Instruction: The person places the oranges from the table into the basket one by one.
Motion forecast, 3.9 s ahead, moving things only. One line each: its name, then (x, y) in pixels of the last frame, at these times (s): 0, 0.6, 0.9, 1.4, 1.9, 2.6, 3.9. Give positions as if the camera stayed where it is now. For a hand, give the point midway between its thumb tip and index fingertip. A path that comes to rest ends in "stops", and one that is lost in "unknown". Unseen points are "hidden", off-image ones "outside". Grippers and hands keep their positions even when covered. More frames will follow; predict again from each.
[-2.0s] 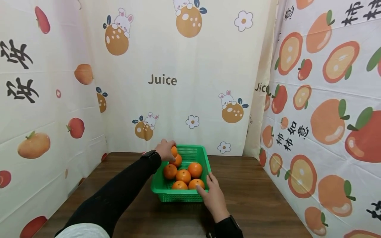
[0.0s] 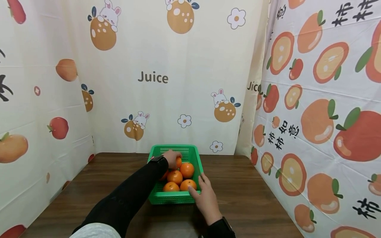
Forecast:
left hand: (179, 164) (179, 163) (179, 163) (177, 167) (176, 164) (160, 161) (156, 178)

